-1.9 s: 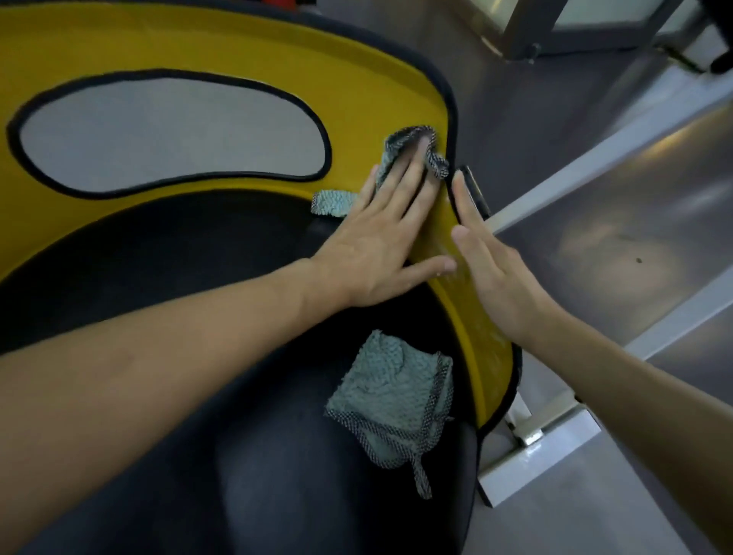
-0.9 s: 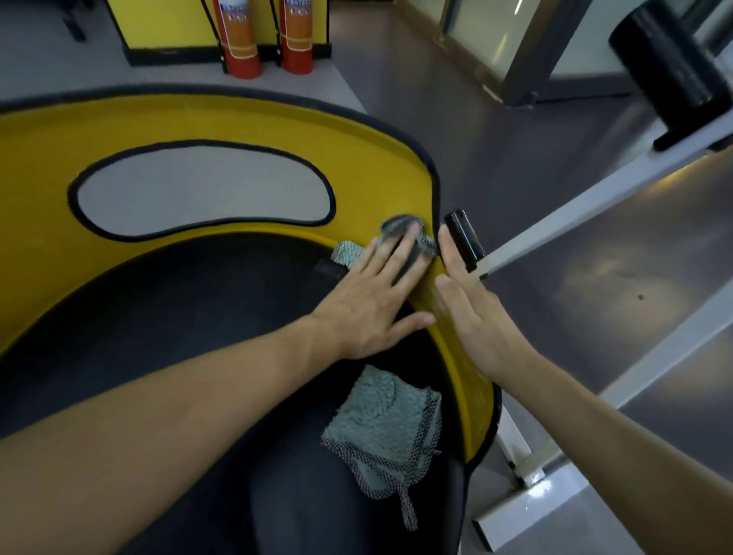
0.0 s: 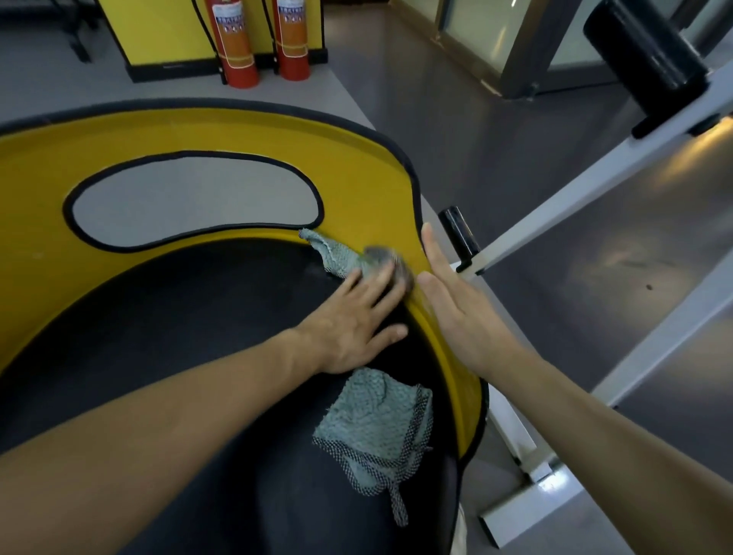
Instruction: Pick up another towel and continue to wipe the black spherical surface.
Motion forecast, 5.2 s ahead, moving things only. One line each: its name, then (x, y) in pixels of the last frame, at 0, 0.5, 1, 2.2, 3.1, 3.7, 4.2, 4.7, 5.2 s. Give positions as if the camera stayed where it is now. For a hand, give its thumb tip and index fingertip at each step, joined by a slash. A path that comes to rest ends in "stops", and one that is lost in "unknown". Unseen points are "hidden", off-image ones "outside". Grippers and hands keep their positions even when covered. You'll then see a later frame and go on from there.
teal mesh-edged cleaning towel: (364, 263) (364, 266) (370, 272) (394, 277) (376, 277) (389, 304) (395, 314) (389, 317) (416, 322)
left hand: (409, 319)/(405, 266) (409, 340)/(403, 285) (427, 340)/(412, 290) (389, 264)/(383, 269) (380, 284)/(379, 259) (382, 311)/(381, 300) (390, 339)/(399, 303) (392, 352)/(396, 300) (424, 354)/(417, 303)

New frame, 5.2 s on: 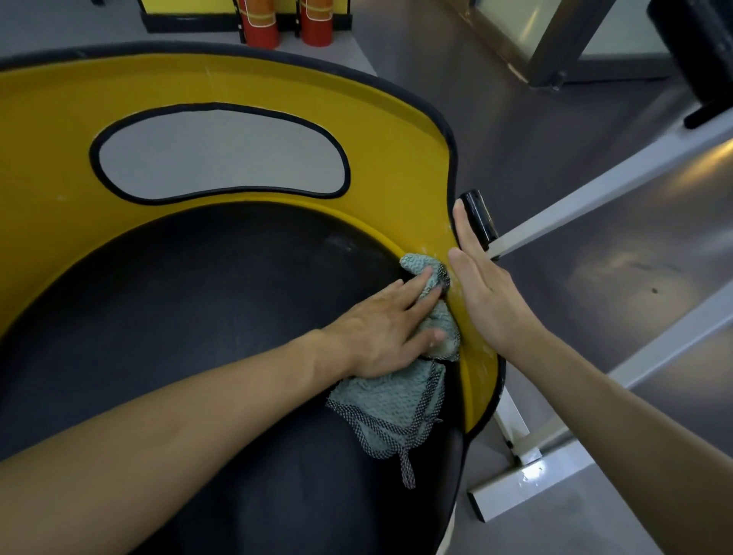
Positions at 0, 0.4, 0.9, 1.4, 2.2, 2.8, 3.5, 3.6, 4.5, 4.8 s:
teal mesh-edged cleaning towel: (436, 300) (431, 285) (434, 285) (424, 275) (420, 275) (443, 316) (456, 304) (439, 298) (425, 282) (430, 237)
left hand: (444, 331)/(437, 282) (441, 328)/(441, 279) (426, 338)/(440, 290) (440, 322)/(436, 275) (431, 319)/(435, 280) (444, 355)/(454, 322) (454, 365)/(464, 307) (438, 319)/(442, 264) (449, 356)/(464, 296) (439, 303)/(443, 249)
right hand: (456, 244)/(459, 197) (455, 242)/(457, 195) (459, 242)/(458, 200) (461, 244)/(456, 202) (458, 243)/(457, 203) (456, 243)/(456, 199) (471, 243)/(458, 209) (481, 265)/(465, 230) (482, 287)/(471, 253) (484, 288)/(471, 253)

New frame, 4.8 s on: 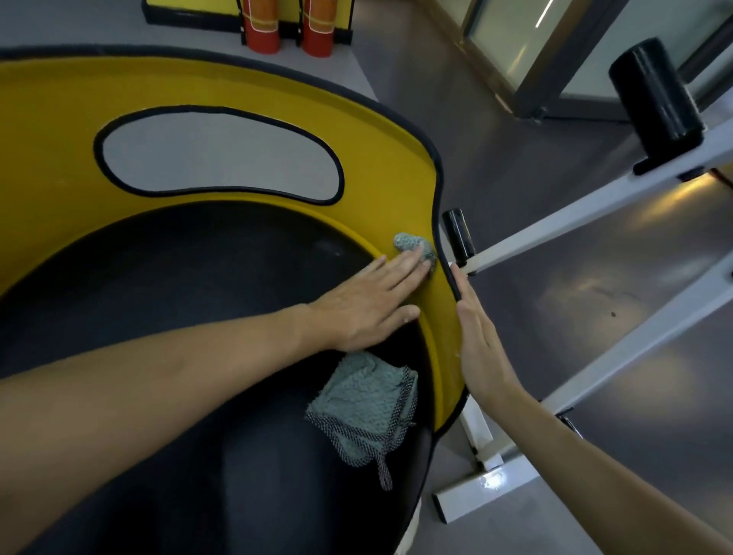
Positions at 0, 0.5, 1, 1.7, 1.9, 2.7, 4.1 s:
teal mesh-edged cleaning towel: (415, 248) (410, 309) (420, 339) (423, 360) (411, 309) (416, 332) (424, 360)
left hand: (419, 309)/(426, 261) (421, 368)/(437, 323) (412, 389)/(445, 363) (412, 439)/(442, 404) (422, 372)/(440, 331) (425, 398)/(445, 355) (418, 434)/(449, 398)

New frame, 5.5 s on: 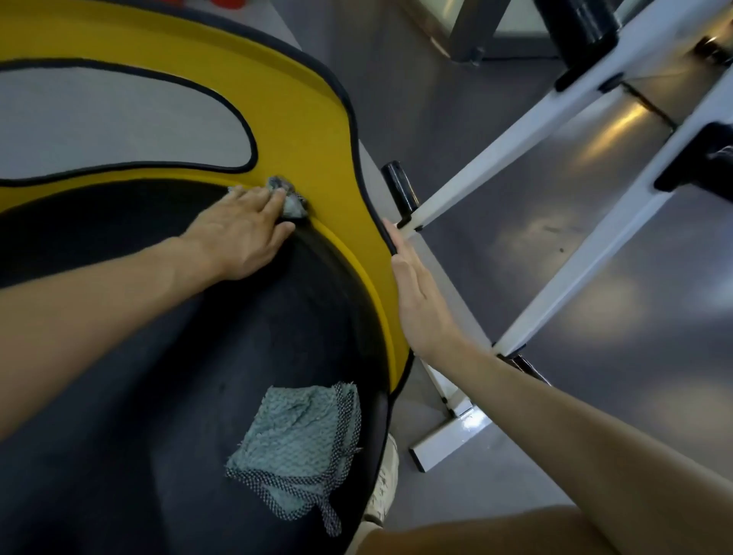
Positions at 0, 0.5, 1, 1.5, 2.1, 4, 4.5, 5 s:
teal mesh-edged cleaning towel: (283, 199) (266, 200) (265, 200) (329, 246) (314, 203) outside outside outside
left hand: (288, 220)/(277, 189) (325, 239)/(333, 229) (250, 207)/(259, 199) (333, 280)/(364, 270) (315, 199)/(311, 193) (93, 131)/(53, 52) outside outside
right hand: (396, 250)/(385, 223) (396, 250)/(384, 222) (394, 251)/(384, 220) (392, 253)/(381, 218) (394, 250)/(381, 219) (390, 241)/(373, 212) (239, 228)/(228, 161) outside

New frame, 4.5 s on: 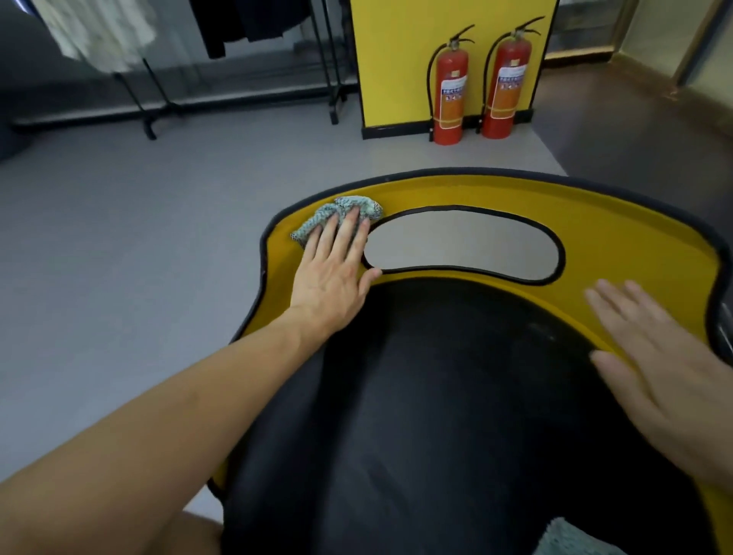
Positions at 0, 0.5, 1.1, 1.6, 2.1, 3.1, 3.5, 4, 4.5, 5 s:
teal mesh-edged cleaning towel: (338, 214) (341, 205) (313, 229) (330, 243) (339, 271) (271, 331) (236, 384) (395, 369) (516, 301) (547, 323)
left hand: (378, 264)/(360, 216) (381, 255)/(365, 203) (328, 281)/(325, 231) (337, 293)/(340, 247) (340, 311)/(345, 276) (283, 379)/(279, 337) (241, 444)/(252, 401) (374, 379)/(400, 354) (521, 330)/(539, 291) (545, 352)/(565, 309)
right hand: (592, 356)/(584, 294) (396, 210)/(392, 158) (436, 215)/(421, 161) (435, 223)/(422, 161) (413, 312)/(404, 262) (417, 354)/(416, 314) (466, 368)/(462, 330) (648, 348)/(629, 325) (630, 322)/(613, 303) (601, 365)/(595, 327)

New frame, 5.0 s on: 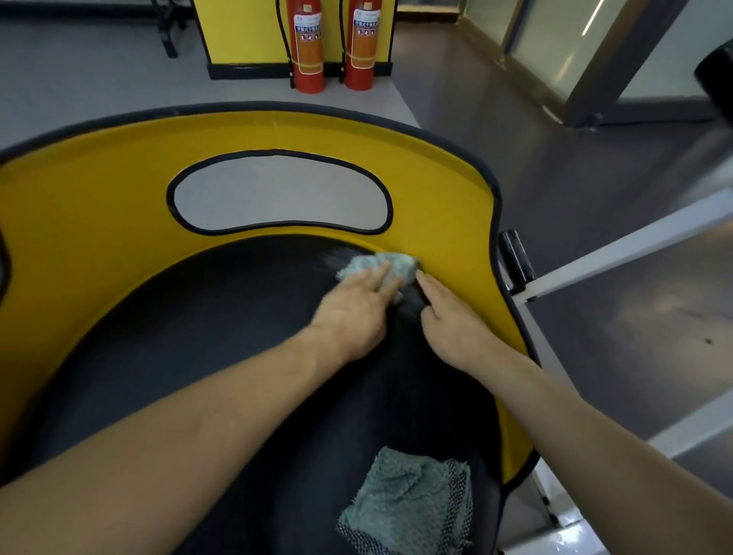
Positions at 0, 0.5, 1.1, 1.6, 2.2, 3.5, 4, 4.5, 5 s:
teal mesh-edged cleaning towel: (381, 270) (408, 287) (404, 287) (367, 264) (262, 241) (378, 281) (350, 295) (335, 292) (337, 297)
left hand: (380, 299)/(396, 255) (407, 319)/(430, 277) (432, 333)/(430, 306) (389, 291)/(388, 261) (293, 262)/(283, 239) (388, 314)/(408, 295) (339, 311)/(341, 288) (310, 270)/(305, 286) (316, 307)/(317, 291)
right hand: (424, 303)/(421, 269) (439, 287)/(437, 254) (429, 281)/(426, 250) (440, 284)/(437, 250) (435, 275)/(428, 247) (421, 299)/(401, 271) (371, 305)/(367, 291) (350, 313)/(355, 298) (365, 289)/(364, 296)

